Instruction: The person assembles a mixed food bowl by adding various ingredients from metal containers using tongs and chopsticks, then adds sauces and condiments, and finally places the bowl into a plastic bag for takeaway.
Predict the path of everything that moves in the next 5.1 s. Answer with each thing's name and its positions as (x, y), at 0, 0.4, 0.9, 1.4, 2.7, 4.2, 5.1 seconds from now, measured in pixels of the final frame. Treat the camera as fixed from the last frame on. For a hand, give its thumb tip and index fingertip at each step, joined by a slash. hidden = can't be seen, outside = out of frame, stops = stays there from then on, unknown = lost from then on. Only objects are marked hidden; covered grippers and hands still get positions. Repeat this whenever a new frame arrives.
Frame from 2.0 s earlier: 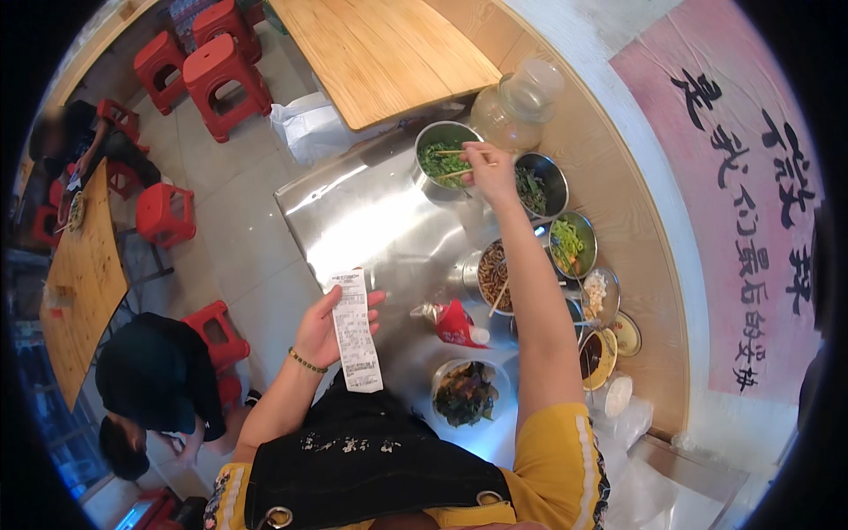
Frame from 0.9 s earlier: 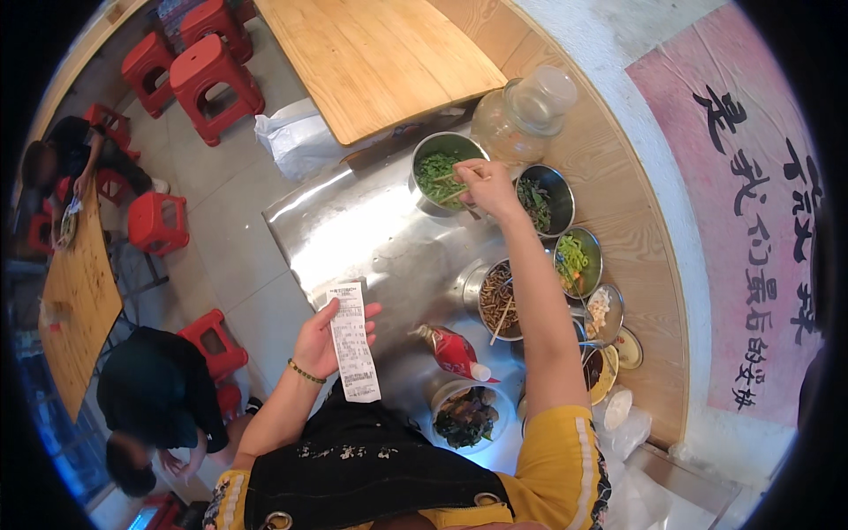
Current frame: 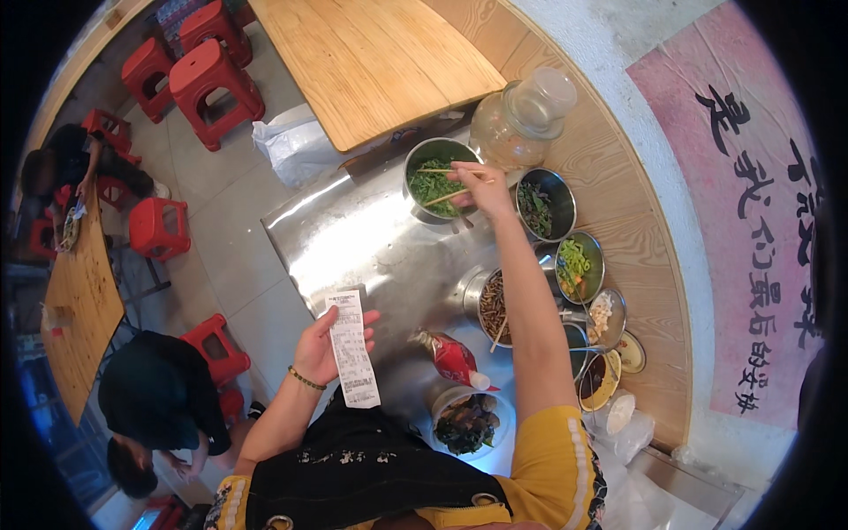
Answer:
white paper receipt: (351, 348) (351, 348) (350, 347) (350, 360) (349, 387) (329, 356) (332, 356)
pair of wooden chopsticks: (453, 184) (443, 188) (460, 187) (500, 170) (552, 296) (468, 185) (477, 188)
steel pot of chopped cilantro: (441, 180) (428, 185) stops
left hand: (328, 307)/(356, 296) (328, 307)/(356, 298) (328, 306)/(357, 298) (326, 319)/(355, 309) (323, 347)/(354, 338) (303, 319)/(328, 312) (308, 320)/(335, 313)
right hand: (462, 164)/(454, 166) (453, 163)/(446, 174) (479, 167)/(466, 177) (535, 159)/(516, 164) (589, 288)/(574, 282) (473, 165)/(469, 170) (492, 166)/(485, 174)

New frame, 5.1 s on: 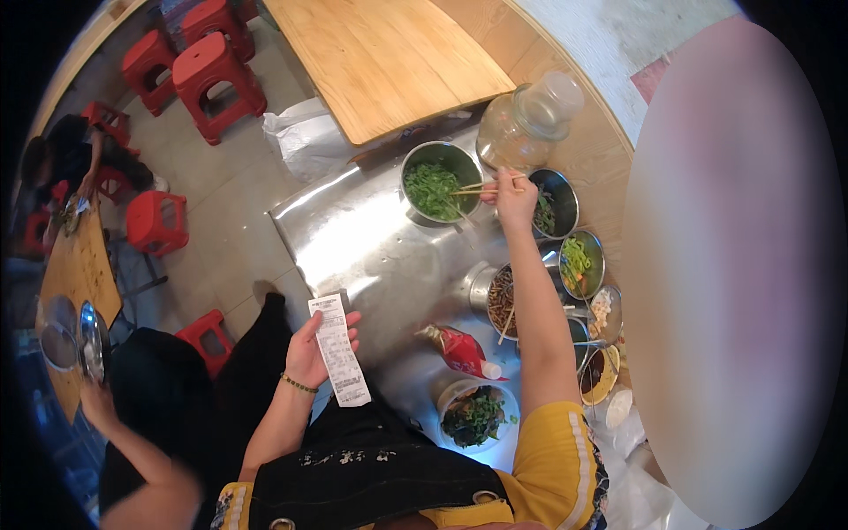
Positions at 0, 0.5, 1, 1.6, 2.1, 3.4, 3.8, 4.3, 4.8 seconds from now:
white paper receipt: (338, 350) (356, 355) (352, 380) (379, 405) (372, 393) (396, 367) (401, 372) stops
pair of wooden chopsticks: (485, 188) (516, 179) (586, 367) (534, 432) (580, 406) (545, 308) (554, 318) (554, 319) (556, 312)
left hand: (314, 312)/(341, 306) (337, 316)/(365, 307) (328, 339)/(359, 329) (364, 365)/(394, 360) (358, 352)/(387, 349) (381, 317)/(419, 317) (389, 320)/(428, 321) (393, 324)/(431, 321) unknown
right hand: (500, 167)/(493, 175) (551, 168)/(538, 172) (635, 355)/(617, 355) (557, 431)/(548, 424) (599, 403)/(584, 397) (589, 301)/(572, 297) (595, 310)/(578, 307) (597, 316)/(579, 312) unknown

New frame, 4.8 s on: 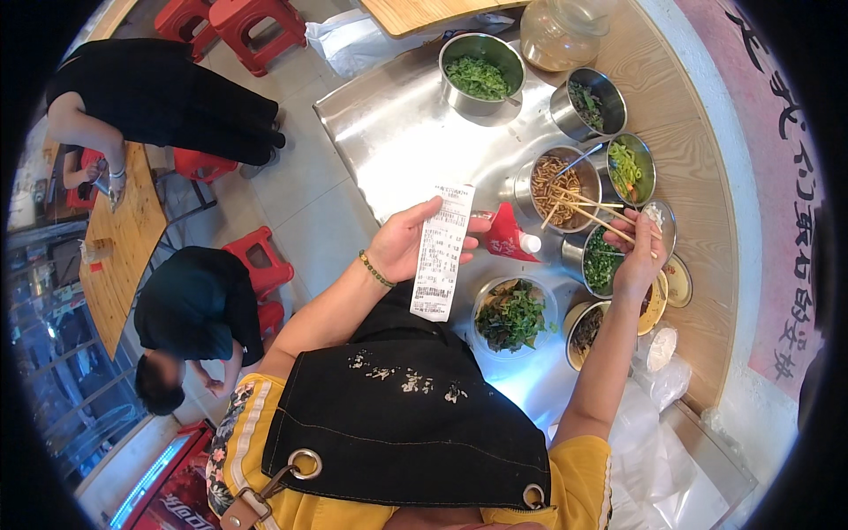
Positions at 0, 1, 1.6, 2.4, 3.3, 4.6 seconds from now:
white paper receipt: (440, 253) (440, 252) (433, 240) (440, 237) (411, 263) (443, 284)
pair of wooden chopsticks: (604, 205) (609, 188) (503, 84) (505, 91) stops
small metal spoon: hidden hidden hidden hidden (635, 239) (546, 322)

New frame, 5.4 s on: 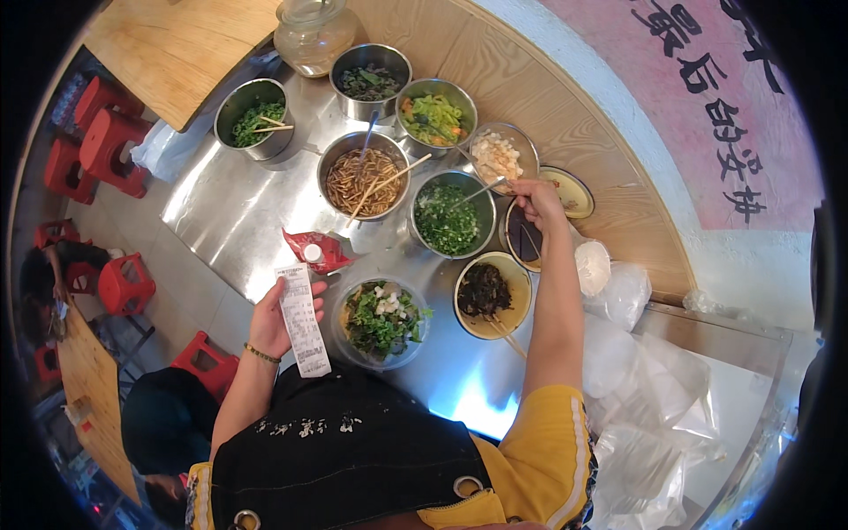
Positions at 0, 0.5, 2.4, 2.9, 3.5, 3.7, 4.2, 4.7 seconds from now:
white paper receipt: (302, 321) (305, 323) (307, 324) (318, 330) (311, 338) (302, 335) (307, 318) (297, 304)
thin metal sauce spoon: (527, 238) (527, 238) (543, 218) (451, 308) (539, 210) (535, 238) stops
left hand: (277, 278)/(306, 273) (279, 277)/(308, 272) (282, 272)/(321, 265) (297, 276)/(335, 270) (285, 286)/(321, 278) (279, 287)/(312, 280) (303, 278)/(319, 278) (301, 268)/(298, 262)
right hand: (514, 185)/(509, 186) (533, 183)/(526, 181) (544, 182)/(538, 180) (485, 322)/(478, 312) (541, 189)/(545, 183) (544, 241)/(541, 231) (370, 368)/(374, 345) (323, 247)/(334, 232)

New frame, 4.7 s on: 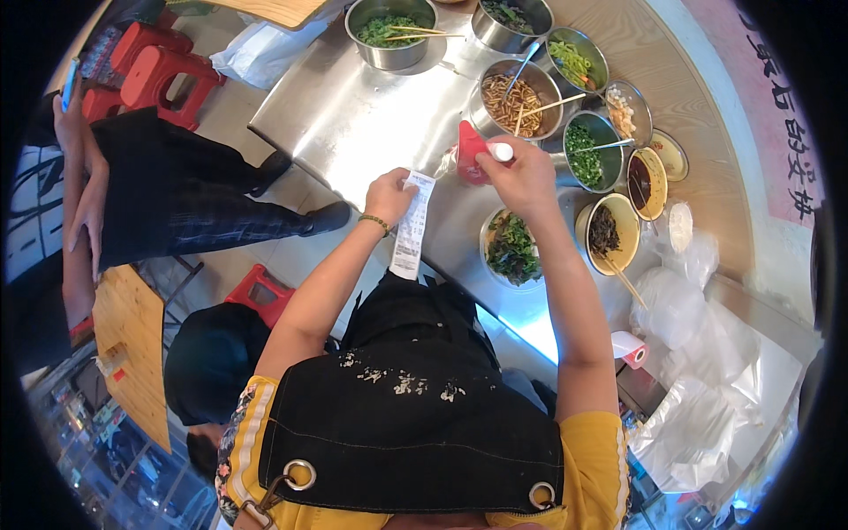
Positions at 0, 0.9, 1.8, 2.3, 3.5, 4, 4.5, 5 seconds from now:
white paper receipt: (412, 225) (396, 198) stops
clear plastic takeaway bowl of food: (513, 246) (513, 246) (528, 242) (559, 271) (565, 278) (553, 274) stops
red spouted sauce pouch: (480, 155) (438, 141) stops
clear round plastic lid: hidden hidden (673, 306) (673, 306) (563, 270) (543, 264) stops
left hand: (414, 188)/(409, 182) (377, 232)/(374, 230) (450, 231)/(447, 238) (490, 281)/(487, 285) (511, 252)/(506, 253) (507, 260)/(500, 251) (508, 265)/(509, 247) (516, 252)/(522, 236)
right hand: (478, 159)/(486, 147) (474, 158)/(491, 129) (629, 348)/(629, 348) (657, 329)/(662, 327) (532, 315)/(539, 310) (554, 292)/(572, 278) (568, 276)/(566, 263) (578, 266)/(567, 259)

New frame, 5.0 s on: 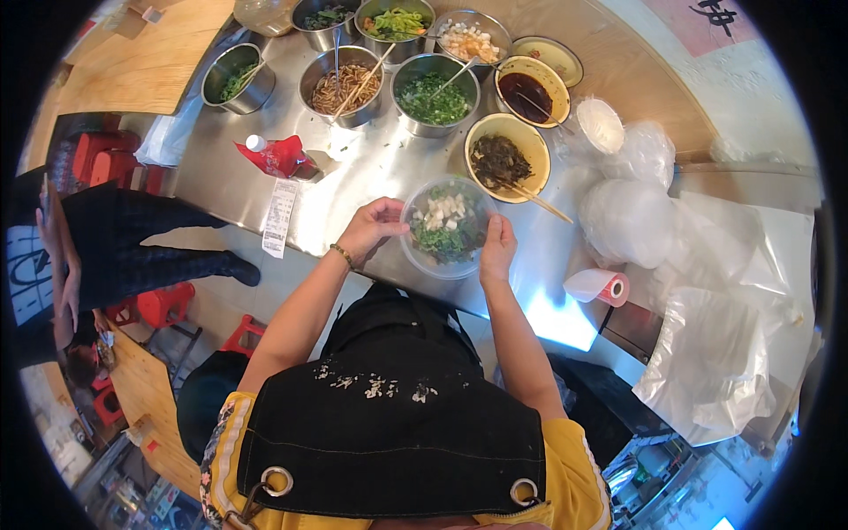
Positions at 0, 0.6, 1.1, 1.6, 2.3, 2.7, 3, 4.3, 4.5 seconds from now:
clear plastic takeaway bowl of food: (445, 227) (435, 238) (440, 243) (438, 237) (460, 226) stops
clear round plastic lid: (445, 225) (436, 238) (442, 242) (439, 236) (462, 227) stops
translucent plastic takeaway bag: (706, 358) (706, 358) (706, 358) (706, 358) (706, 358) (707, 347) (695, 361) (673, 381) (621, 402)
left hand: (407, 224)/(412, 206) (435, 195)/(434, 197) (457, 193)/(450, 198) (414, 233)/(419, 213) (386, 246)/(380, 230) (463, 308)/(463, 299) (509, 337)/(512, 324) (611, 357)/(611, 354) (594, 372)/(596, 365)
right hand: (494, 215)/(484, 213) (484, 220)/(477, 223) (490, 220)/(483, 222) (498, 239)/(490, 234) (559, 304)/(562, 298) (667, 388)/(668, 390) (665, 423)/(657, 420) (652, 447)/(641, 446) (622, 449)/(613, 449)

